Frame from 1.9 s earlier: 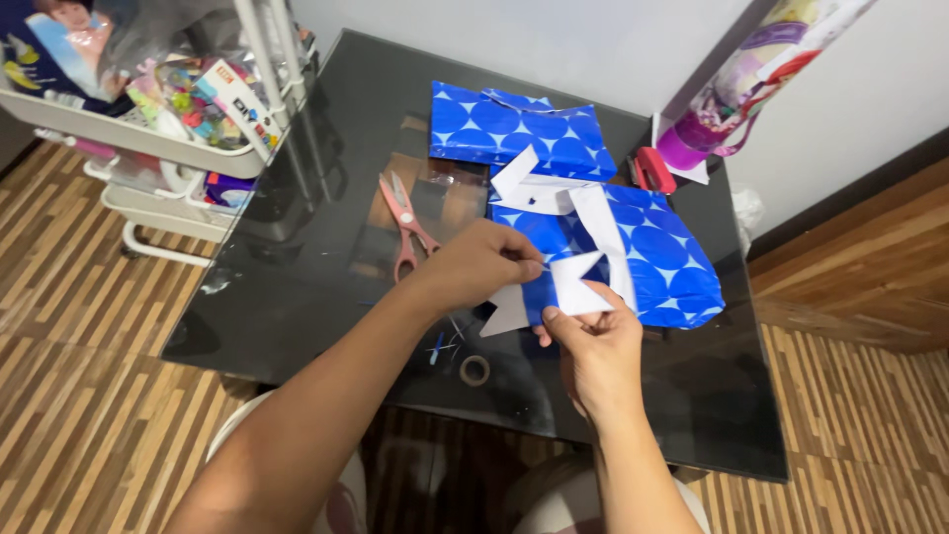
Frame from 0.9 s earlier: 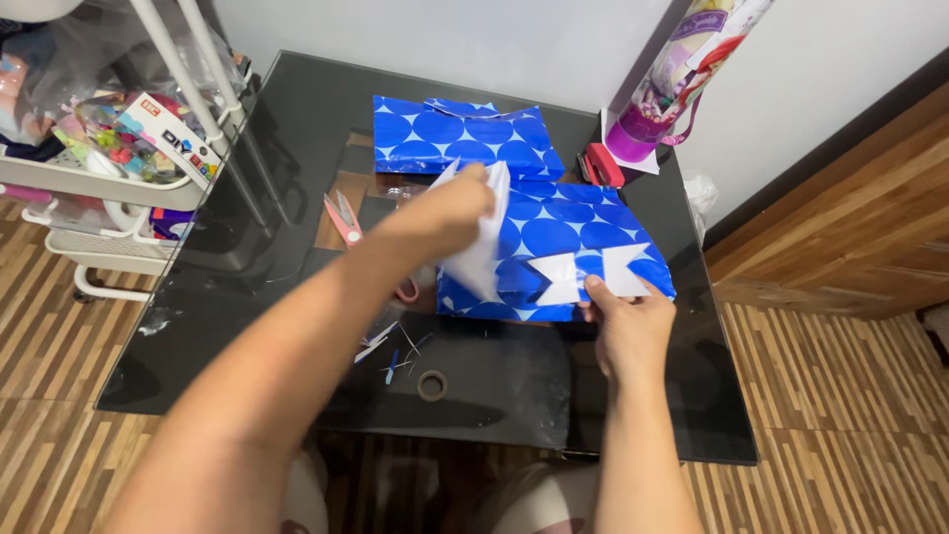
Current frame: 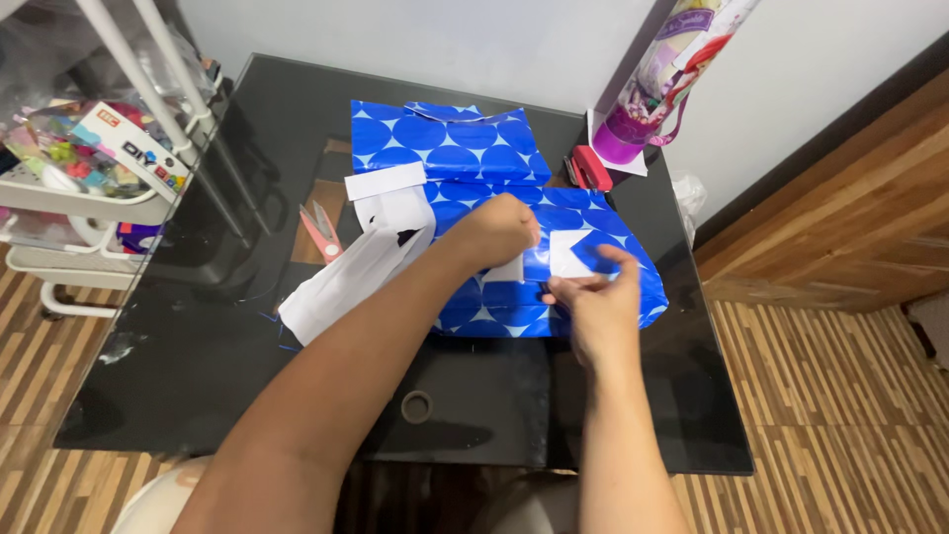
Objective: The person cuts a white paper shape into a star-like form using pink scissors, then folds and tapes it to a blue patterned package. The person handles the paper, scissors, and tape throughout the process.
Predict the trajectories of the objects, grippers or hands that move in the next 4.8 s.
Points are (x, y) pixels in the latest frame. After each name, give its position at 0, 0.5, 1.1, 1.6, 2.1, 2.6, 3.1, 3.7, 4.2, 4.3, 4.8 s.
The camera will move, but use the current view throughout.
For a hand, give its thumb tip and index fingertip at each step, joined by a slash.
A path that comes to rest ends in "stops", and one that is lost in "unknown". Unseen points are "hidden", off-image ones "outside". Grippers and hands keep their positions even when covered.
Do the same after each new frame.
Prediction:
white notched paper bow cutout: (540, 258) (556, 282) (566, 281) (574, 282) (574, 278) (581, 266) (578, 271) (574, 278) (560, 288) (561, 289) (566, 295)
small blue paper band: (537, 260) (556, 285) (566, 285) (573, 284) (570, 280) (578, 270) (575, 274) (573, 278) (560, 288) (559, 289) (562, 296)
left hand: (533, 240)/(535, 243) (547, 259)/(540, 262) (553, 264)/(559, 265) (565, 264)/(567, 264) (563, 258)/(561, 261) (571, 252)/(567, 250) (569, 256)/(566, 257) (555, 227)/(552, 253) (554, 267)/(550, 270) (550, 266)/(548, 268) (550, 263)/(541, 268)
right hand: (555, 279)/(591, 251) (589, 291)/(596, 296) (578, 300)/(577, 306) (586, 293)/(592, 293) (582, 294)/(591, 285) (592, 288)/(603, 284) (585, 290)/(585, 286) (584, 288)/(585, 292) (572, 300)/(609, 282) (574, 303)/(616, 284) (576, 306)/(619, 292)

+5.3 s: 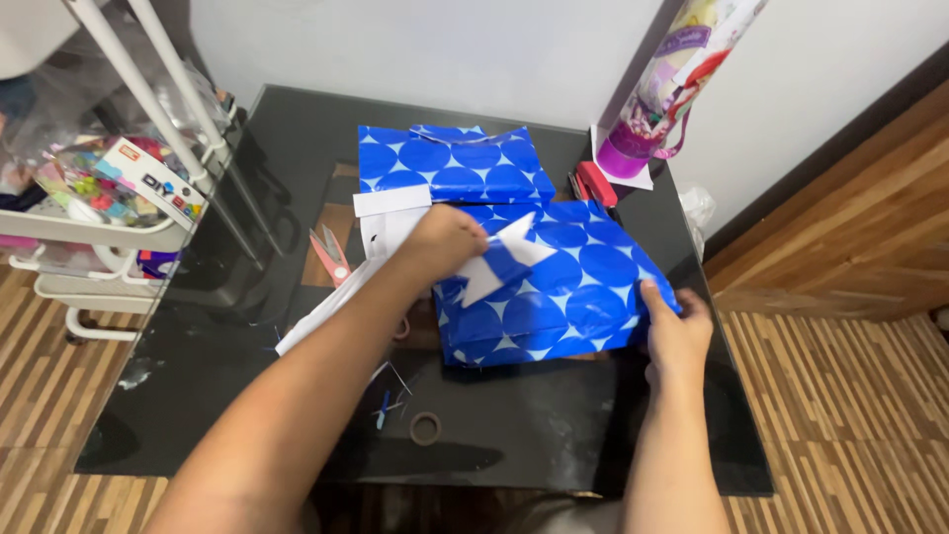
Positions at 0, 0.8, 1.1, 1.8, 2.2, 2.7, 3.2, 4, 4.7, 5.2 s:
white notched paper bow cutout: (503, 260) (503, 209) (595, 274) (711, 503) (681, 391) (646, 236) (645, 257) (628, 250) (608, 252) (471, 309)
small blue paper band: (503, 261) (504, 208) (594, 278) (682, 526) (654, 397) (628, 241) (639, 267) (635, 262) (612, 261) (455, 317)
large blue patterned package: (552, 282) (579, 281) (624, 258) (667, 329) (658, 303) (638, 304) (634, 299) (622, 300) (627, 294) (602, 257)
left hand: (484, 247)/(485, 250) (478, 199)/(480, 197) (547, 269)/(545, 258) (648, 514)/(669, 493) (661, 359)/(668, 355) (652, 196)/(651, 203) (637, 224)/(634, 219) (587, 251)/(585, 248) (572, 249)/(572, 244) (433, 305)/(437, 302)
right hand: (649, 280)/(679, 283) (692, 326)/(710, 326) (696, 301)/(709, 287) (750, 330)/(757, 309) (734, 312)/(738, 318) (698, 242)/(692, 242) (663, 252)/(675, 243) (660, 258)/(672, 241) (683, 281)/(675, 244) (677, 214)/(660, 183)

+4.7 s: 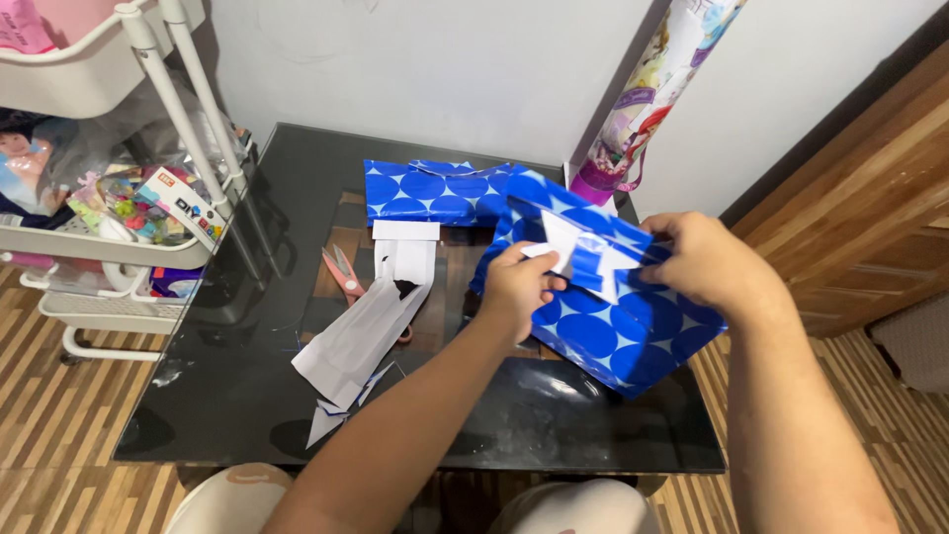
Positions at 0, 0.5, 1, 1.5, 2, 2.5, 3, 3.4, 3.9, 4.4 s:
white notched paper bow cutout: (584, 258) (468, 310) (391, 327) (416, 342) (477, 319) (445, 347) (438, 336) (445, 335) (441, 339) (435, 335)
small blue paper band: (587, 261) (458, 310) (378, 331) (403, 345) (401, 334) (403, 319) stops
large blue patterned package: (601, 289) (581, 266) (535, 295) stops
left hand: (554, 256)/(554, 252) (434, 307)/(437, 305) (357, 329)/(366, 324) (411, 363)/(390, 342) (406, 336)/(389, 312) (431, 380)/(434, 342) (426, 353)/(418, 346) (423, 346)/(417, 330) (417, 335)/(410, 338) (432, 338)/(431, 342)
right hand: (646, 278)/(639, 248) (642, 228)/(627, 203) (538, 227)/(550, 210) (431, 345)/(443, 309) (494, 325)/(507, 298) (464, 348)/(466, 334) (463, 354)/(454, 336) (459, 338)/(455, 337) (449, 343)/(462, 317) (440, 341)/(438, 331)

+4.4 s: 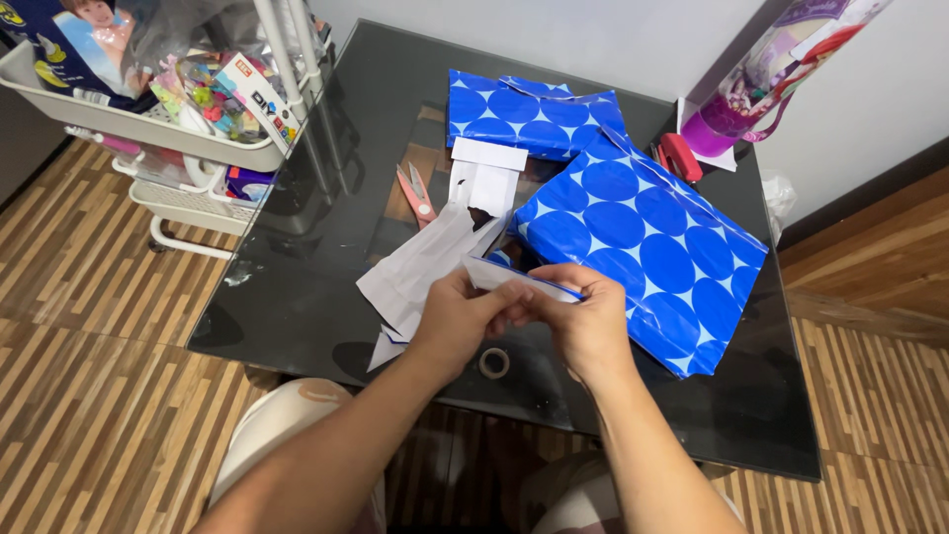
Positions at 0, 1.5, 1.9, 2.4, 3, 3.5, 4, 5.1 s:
left hand: (517, 285)/(514, 289) (499, 283)/(501, 291) (502, 282)/(502, 289) (462, 247)/(489, 271) (502, 286)/(489, 307) (498, 286)/(496, 281) (480, 296)/(493, 263) (472, 256)/(482, 276)
right hand: (525, 290)/(524, 278) (519, 302)/(519, 314) (514, 300)/(515, 314) (525, 299)/(527, 310) (541, 299)/(541, 300) (544, 295)/(547, 258) (549, 293)/(549, 261) (513, 298)/(505, 291)

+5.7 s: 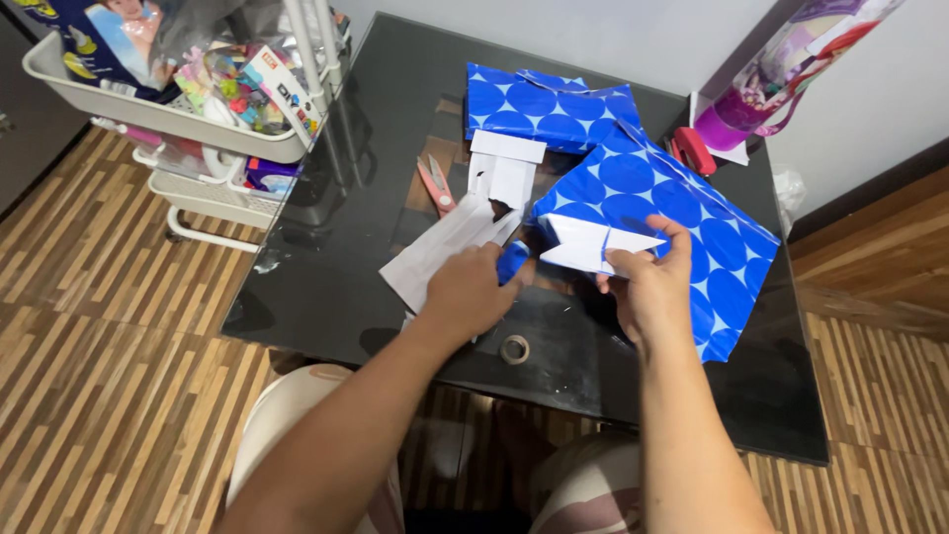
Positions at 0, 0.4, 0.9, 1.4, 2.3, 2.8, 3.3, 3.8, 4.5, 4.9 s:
white notched paper bow cutout: (599, 246) (574, 258) (559, 264) (566, 267) (566, 259) (553, 265) (560, 257) (551, 258) (535, 272) (537, 281)
small blue paper band: (512, 263) (506, 215) (542, 260) (548, 268) (563, 261) (554, 266) (558, 259) (548, 257) (536, 271) (538, 279)
left hand: (518, 279)/(495, 261) (501, 233)/(503, 225) (543, 276)/(543, 233) (551, 300)/(543, 231) (551, 284)/(520, 260) (535, 279)/(539, 278) (549, 286)/(512, 293) (533, 277)/(530, 272) (520, 282)/(515, 275) (517, 282)/(517, 276)
right hand: (611, 253)/(647, 220) (587, 256)/(585, 228) (559, 264)/(567, 238) (565, 261)/(572, 238) (591, 246)/(587, 233) (574, 258)/(575, 244) (580, 254)/(593, 251) (568, 258)/(583, 238) (557, 264)/(547, 270) (552, 276)/(546, 280)

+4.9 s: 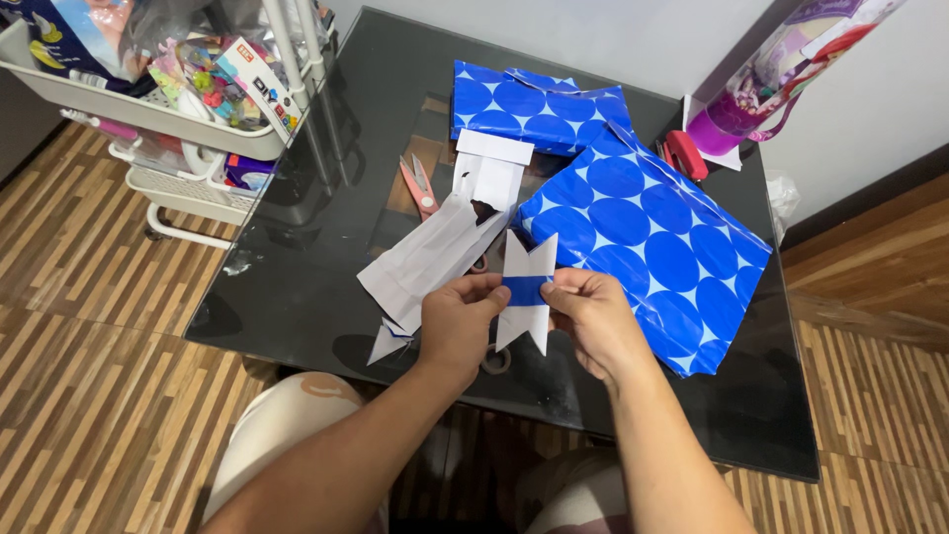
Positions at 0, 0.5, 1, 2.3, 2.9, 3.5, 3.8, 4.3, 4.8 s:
white notched paper bow cutout: (526, 291) (528, 292) (522, 277) (426, 224) (423, 216) (457, 218) (536, 267) (542, 286) (508, 252)
small blue paper band: (526, 291) (526, 292) (500, 258) hidden hidden (370, 284) stops
pink scissors: (424, 202) (424, 202) (424, 202) (402, 186) (470, 218) (643, 176) (635, 205) (676, 259) (648, 258)
left hand: (506, 291)/(506, 284) (510, 294)/(506, 283) (475, 262)/(477, 256) (409, 224)/(411, 226) (397, 221)/(404, 223) (438, 228)/(435, 221) (505, 278)/(493, 258) (506, 263)/(520, 273) (473, 238)/(488, 240)
right hand: (542, 286)/(536, 290) (535, 287)/(530, 289) (532, 302)/(539, 263) (476, 278)/(469, 272) (505, 244)/(507, 209) (672, 245)/(716, 231) (561, 286)/(573, 256) (562, 293)/(558, 254) (579, 314)/(557, 316)

